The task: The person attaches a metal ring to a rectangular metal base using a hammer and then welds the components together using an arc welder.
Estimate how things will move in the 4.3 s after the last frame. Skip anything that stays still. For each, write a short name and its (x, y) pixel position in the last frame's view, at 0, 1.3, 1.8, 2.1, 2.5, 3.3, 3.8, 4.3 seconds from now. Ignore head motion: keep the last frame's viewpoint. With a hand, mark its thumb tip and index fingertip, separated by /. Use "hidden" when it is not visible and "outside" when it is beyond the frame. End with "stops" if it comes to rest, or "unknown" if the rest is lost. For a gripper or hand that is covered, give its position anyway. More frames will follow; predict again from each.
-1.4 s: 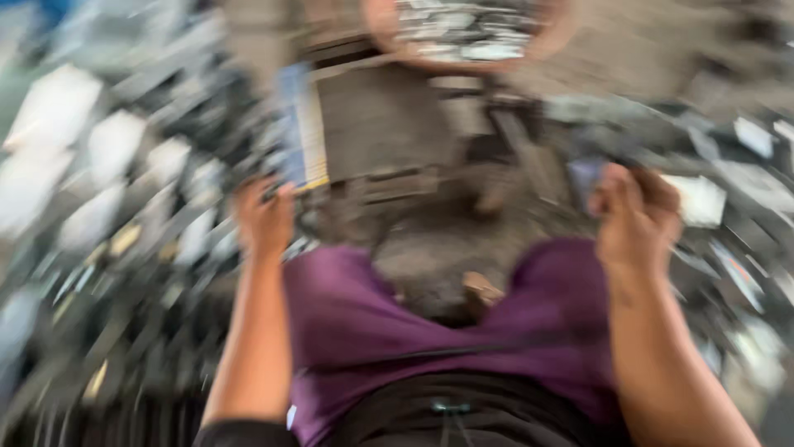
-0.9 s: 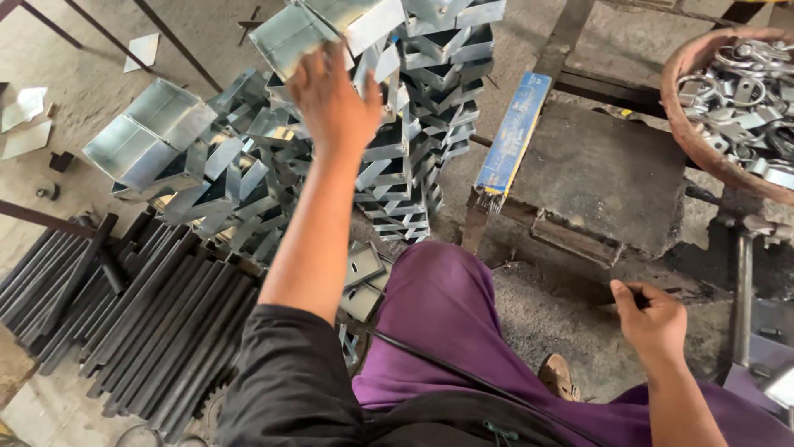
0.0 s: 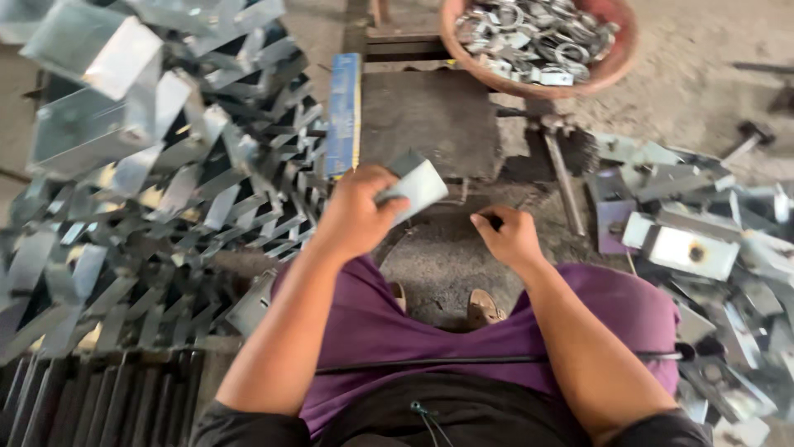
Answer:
rectangular metal box base with slot: (411, 186) hidden hidden hidden (455, 179) stops
left hand: (398, 203)/(393, 192) (539, 69)/(535, 27) unknown
right hand: (476, 218)/(480, 215) (485, 190)/(487, 177) (504, 182)/(494, 178) (514, 174)/(495, 177) (511, 185)/(494, 185) (518, 184)/(505, 182) (521, 181)/(506, 178) (526, 183)/(511, 181)

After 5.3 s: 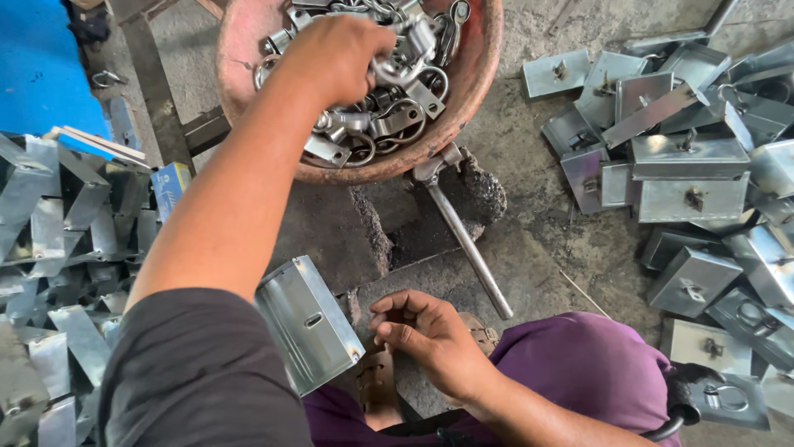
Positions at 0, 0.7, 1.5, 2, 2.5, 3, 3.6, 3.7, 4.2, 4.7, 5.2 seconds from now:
rectangular metal box base with slot: (308, 325) (308, 325) (308, 325) (308, 325) (308, 325) (308, 325) (308, 325) (309, 330) (308, 335) (334, 311) (332, 308)
metal ring with clamp tab: hidden hidden hidden (314, 49) (306, 251) (294, 332) (288, 299) (281, 301) (290, 307) (315, 281) (314, 277)
steel-handled hammer: (459, 228) (459, 228) (459, 228) (459, 228) (459, 228) (459, 228) (459, 228) (427, 196) (468, 154) (381, 373) (367, 369)
left hand: (361, 75)/(384, 55) (388, 133)/(395, 102) (392, 48)/(390, 19) (330, 69)/(309, 52) (262, 227)/(267, 215) (244, 314)/(266, 298) (257, 290)/(270, 277) (255, 292)/(261, 281) (269, 293)/(259, 281) (292, 267)/(286, 253) (295, 265)/(291, 255)
right hand: (387, 327)/(375, 312) (390, 328)/(380, 314) (389, 324)/(377, 310) (392, 333)/(382, 315) (385, 316)/(401, 263) (353, 347)/(354, 339) (387, 305)/(389, 282) (424, 258)/(433, 225) (496, 218)/(505, 178) (430, 436)/(442, 397) (414, 405)/(417, 384)

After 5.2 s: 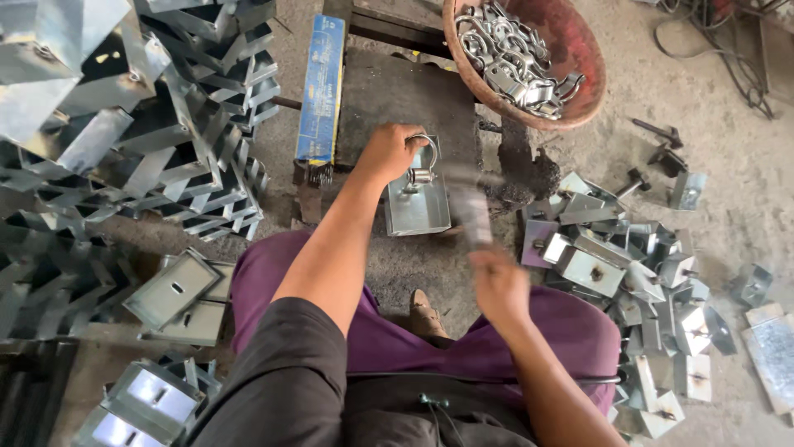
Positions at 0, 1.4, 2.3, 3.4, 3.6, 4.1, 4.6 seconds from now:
rectangular metal box base with slot: (417, 189) (434, 192) (413, 138) (422, 146) (416, 142) (411, 135) (415, 129)
metal ring with clamp tab: (421, 161) (431, 170) (416, 133) (421, 138) (413, 130) (411, 124) (416, 121)
steel-handled hammer: (471, 211) (533, 183) stops
welding electrode holder with rod and cable: (611, 344) (611, 344) (611, 344) (611, 344) (611, 344) (611, 344) (658, 346)
left hand: (426, 143)/(423, 137) (422, 147)/(420, 135) (416, 138)/(415, 131) (415, 147)/(411, 135) (408, 128)/(404, 126) (410, 122)/(408, 115) (412, 117)/(409, 110)
right hand: (480, 255)/(479, 248) (535, 229)/(545, 208) (567, 223)/(574, 213) (548, 224)/(555, 214) (551, 225)/(557, 214) (596, 322)/(622, 333) (645, 344)/(664, 333)

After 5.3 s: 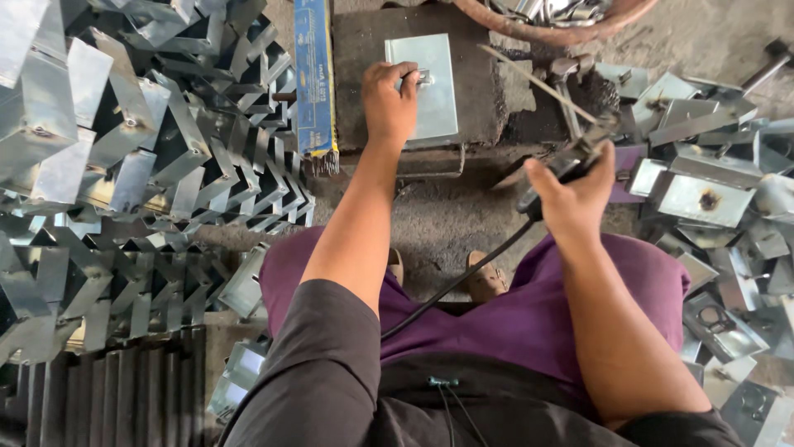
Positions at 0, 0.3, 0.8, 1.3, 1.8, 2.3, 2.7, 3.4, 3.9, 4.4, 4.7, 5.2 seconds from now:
rectangular metal box base with slot: (422, 87) (423, 87) (424, 86) (427, 87) (428, 88) (428, 90) (424, 90) (414, 97) (393, 97) (407, 121) (421, 99) (430, 132)
metal ring with clamp tab: (423, 78) (424, 79) (425, 79) hidden hidden hidden (430, 81) (415, 88) (394, 87) (400, 98) (420, 77) (430, 124)
welding electrode holder with rod and cable: (568, 165) (541, 160) (538, 163) (537, 163) (538, 162) (536, 163) (551, 156) (552, 168) (553, 187) (587, 204) (603, 204) (576, 191)
left hand: (416, 76)/(412, 68) (415, 76)/(413, 69) (415, 74)/(413, 70) (415, 73)/(414, 68) (407, 76)/(414, 67) (412, 76)/(418, 67) (413, 73)/(413, 71) (393, 99)/(372, 86) (426, 136)/(363, 114) (358, 176)/(425, 164) (375, 152)/(419, 141) (382, 176)/(374, 97)
right hand: (534, 157)/(576, 145) (504, 165)/(540, 138) (500, 170)/(533, 144) (500, 173)/(534, 160) (500, 172)/(536, 161) (497, 175)/(534, 161) (507, 164)/(543, 141) (519, 161)/(552, 141) (528, 163)/(556, 152) (571, 173)/(594, 165) (574, 179)/(602, 173) (534, 194)/(566, 174)

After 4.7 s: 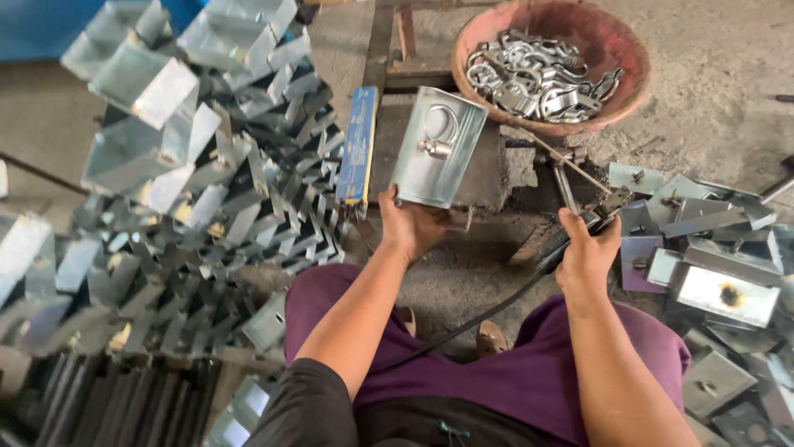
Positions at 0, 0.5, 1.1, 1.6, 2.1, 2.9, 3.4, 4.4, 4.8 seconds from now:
rectangular metal box base with slot: (438, 148) (448, 180) (451, 175) (451, 170) (451, 168) (458, 166) (455, 178) stops
metal ring with clamp tab: (438, 132) (450, 174) hidden hidden hidden hidden (456, 171) stops
welding electrode holder with rod and cable: (586, 228) (559, 221) (544, 214) (544, 213) (547, 209) (549, 210) (565, 206) (443, 263) (440, 261)
left hand: (400, 185)/(437, 181) (407, 212)/(406, 151) (407, 206)/(409, 147) (406, 200)/(407, 143) (410, 197)/(404, 144) (414, 195)/(413, 139) (443, 217)/(428, 182) (478, 312)/(479, 291) (477, 311)/(481, 288)
right hand: (565, 212)/(590, 208) (530, 225)/(561, 211) (520, 221)/(542, 206) (519, 221)/(544, 205) (522, 218)/(544, 205) (527, 219)/(547, 202) (548, 209)/(564, 186) (439, 278)/(444, 247) (440, 275)/(442, 247)

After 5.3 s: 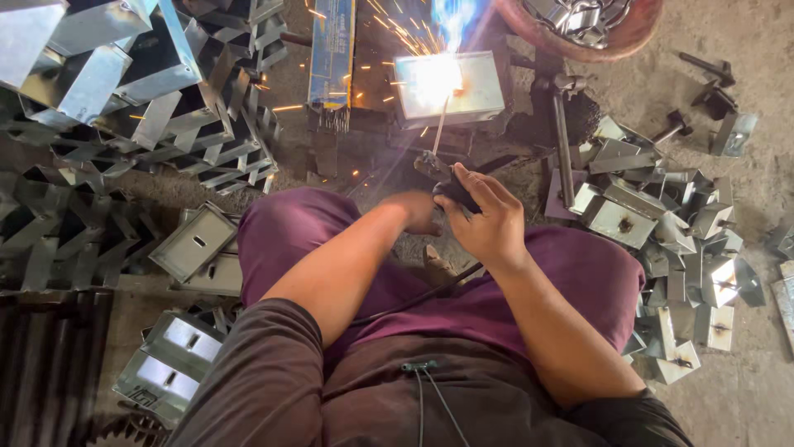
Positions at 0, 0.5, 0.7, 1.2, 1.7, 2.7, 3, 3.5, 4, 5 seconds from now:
rectangular metal box base with slot: (448, 87) (448, 87) (448, 87) (448, 87) (435, 96) (672, 298) (638, 256) stops
metal ring with clamp tab: (450, 77) (450, 77) (450, 77) (450, 77) (429, 90) (676, 301) (645, 258) stops
welding electrode holder with rod and cable: (449, 181) (451, 179) (453, 181) (574, 171) (651, 321) (604, 339) hidden hidden hidden (642, 336)
rectangular metal box base with slot: (25, 40) (25, 40) (25, 40) (25, 40) (25, 40) (25, 40) (25, 40) (25, 40) outside (427, 130)
left hand: (438, 236)/(433, 217) (437, 234)/(439, 210) (434, 235)/(430, 209) (444, 210)/(446, 176) (400, 136)/(406, 57) (619, 273)/(661, 233) (472, 165)/(476, 136) outside outside (407, 188)/(412, 177)
right hand: (441, 198)/(457, 164) (441, 198)/(458, 164) (443, 198)/(459, 163) (595, 158)/(580, 143) (662, 306)/(644, 303) (611, 340)/(604, 342) (632, 261)/(627, 262) (477, 192)/(478, 188) (463, 194)/(465, 188) (482, 190)/(488, 177)

